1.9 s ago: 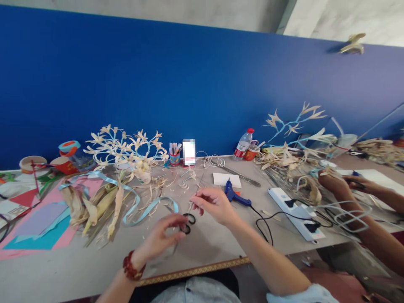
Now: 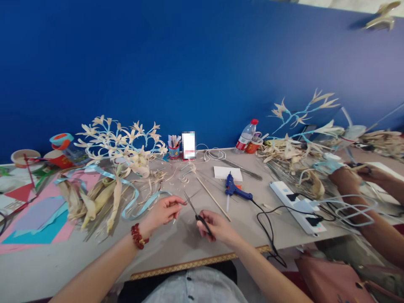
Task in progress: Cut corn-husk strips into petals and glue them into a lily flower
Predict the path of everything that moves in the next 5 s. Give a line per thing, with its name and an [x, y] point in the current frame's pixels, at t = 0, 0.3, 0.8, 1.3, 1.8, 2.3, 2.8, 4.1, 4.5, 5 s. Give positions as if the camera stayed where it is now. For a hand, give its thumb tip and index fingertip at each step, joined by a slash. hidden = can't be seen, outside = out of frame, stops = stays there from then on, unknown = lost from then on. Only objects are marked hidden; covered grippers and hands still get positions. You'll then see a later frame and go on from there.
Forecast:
black-handled scissors: [198, 216] [198, 217] [197, 215] [198, 214] [197, 213] [196, 214] [197, 209] [193, 207] stops
right hand: [195, 222]/[202, 226] [193, 221]/[202, 226] [192, 220]/[202, 224] [193, 218]/[202, 224] [192, 217]/[201, 223] [192, 218]/[201, 224] [189, 215]/[199, 220] [187, 208]/[194, 218] stops

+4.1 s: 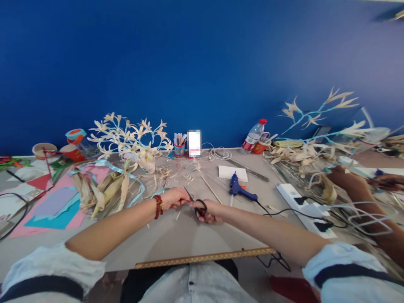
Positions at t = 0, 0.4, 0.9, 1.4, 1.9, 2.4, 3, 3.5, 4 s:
black-handled scissors: [196, 205] [196, 206] [197, 205] [197, 204] [204, 191] [211, 192] [220, 186] [215, 185] [214, 202]
left hand: [192, 200]/[189, 202] [192, 199]/[190, 202] [193, 200]/[191, 201] [191, 197]/[189, 199] [196, 198]/[196, 192] [197, 196]/[199, 187] [196, 201]/[194, 205] [194, 198]/[190, 201] [195, 199]/[191, 203]
right hand: [190, 206]/[197, 216] [192, 210]/[197, 216] [192, 207]/[198, 215] [190, 206]/[197, 216] [192, 200]/[198, 196] [197, 196]/[201, 191] [205, 189]/[211, 186] [204, 188]/[207, 189] [202, 205]/[206, 205]

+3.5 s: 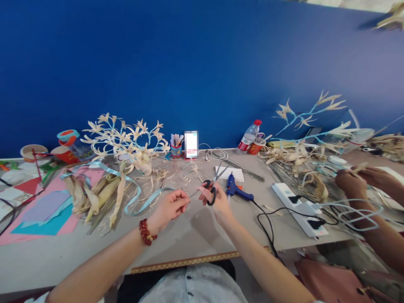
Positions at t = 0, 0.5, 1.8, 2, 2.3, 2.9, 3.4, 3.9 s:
black-handled scissors: [212, 185] [211, 202] [206, 205] [196, 214] [196, 213] [195, 215] [194, 215] [193, 211]
thin floral wires: [190, 197] [191, 198] [189, 196] [188, 199] [188, 202] [187, 205] stops
left hand: [191, 199]/[187, 202] [192, 199]/[188, 203] [190, 198]/[186, 202] [190, 200]/[187, 204] [191, 203]/[189, 205] [191, 207]/[187, 210] stops
right hand: [201, 188]/[204, 189] [199, 206]/[203, 206] [199, 207]/[200, 219] [190, 219]/[200, 221] [187, 220]/[199, 220] [187, 217]/[198, 227] [186, 214]/[196, 229] [185, 212]/[194, 225]

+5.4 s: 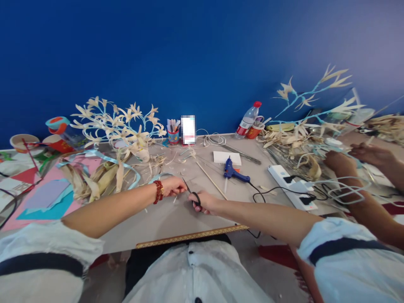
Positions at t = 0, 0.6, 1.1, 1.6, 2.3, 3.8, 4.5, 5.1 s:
black-handled scissors: [192, 194] [192, 194] [195, 195] [204, 197] [205, 194] [201, 207] stops
thin floral wires: hidden [185, 188] [177, 183] [169, 196] [169, 198] [171, 188] [165, 181] [165, 193]
right hand: [188, 199]/[194, 206] [188, 199]/[193, 206] [187, 196]/[197, 204] [205, 207]/[212, 196] [206, 205]/[204, 191] [204, 154]/[205, 153] [226, 138]/[226, 135] [186, 169]/[190, 169]

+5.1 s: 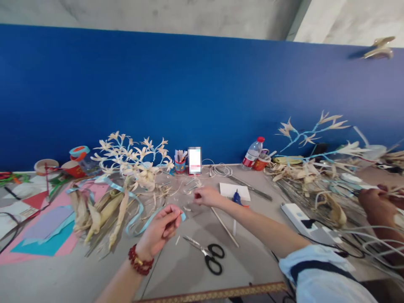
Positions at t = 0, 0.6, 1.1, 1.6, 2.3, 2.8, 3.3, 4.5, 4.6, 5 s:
black-handled scissors: [206, 252] [206, 252] [206, 252] [205, 252] [206, 251] [205, 251] [205, 253] [228, 228] [221, 221] [212, 215]
thin floral wires: [168, 233] [172, 244] [186, 233] [181, 226] [180, 204] [177, 207] [181, 214] [185, 243] [185, 245] [186, 237]
left hand: [180, 210]/[179, 214] [185, 231]/[191, 216] [186, 236]/[184, 239] [183, 225]/[182, 229] [183, 206]/[183, 208] [182, 201]/[179, 201] [187, 210]/[186, 211] [200, 224]/[196, 227] [201, 226]/[197, 230] [197, 227]/[194, 232]
right hand: [192, 203]/[195, 203] [185, 232]/[185, 232] [196, 218]/[199, 222] [214, 255]/[214, 251] [216, 261]/[217, 256] [217, 261]/[218, 255] [217, 262]/[217, 255] [224, 244]/[218, 239] [213, 231]/[213, 229] [199, 224]/[207, 222]

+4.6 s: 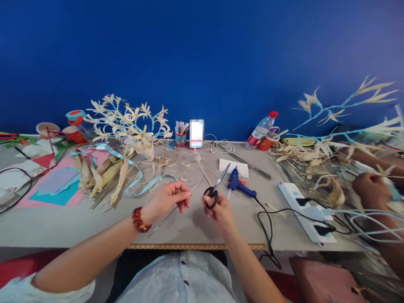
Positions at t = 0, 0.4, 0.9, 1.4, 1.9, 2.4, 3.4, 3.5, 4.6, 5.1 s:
black-handled scissors: [214, 190] [204, 185] [207, 180] [195, 210] [195, 206] [191, 196] [191, 192] [192, 192] [201, 178] [205, 178]
thin floral wires: [176, 207] [177, 200] [181, 192] [184, 192] [185, 192] [182, 186] hidden hidden [176, 190] [182, 189]
left hand: [193, 193]/[189, 195] [189, 193]/[186, 197] [185, 190]/[181, 194] [187, 191]/[185, 195] [187, 192]/[185, 195] [186, 187]/[184, 188] unknown
right hand: [204, 198]/[206, 197] [191, 190]/[200, 190] [195, 187]/[202, 187] [187, 218]/[198, 219] [189, 210]/[199, 214] [186, 198]/[191, 206] [186, 195]/[191, 201] [185, 195]/[192, 201] [186, 183]/[192, 181] [191, 182]/[197, 179]

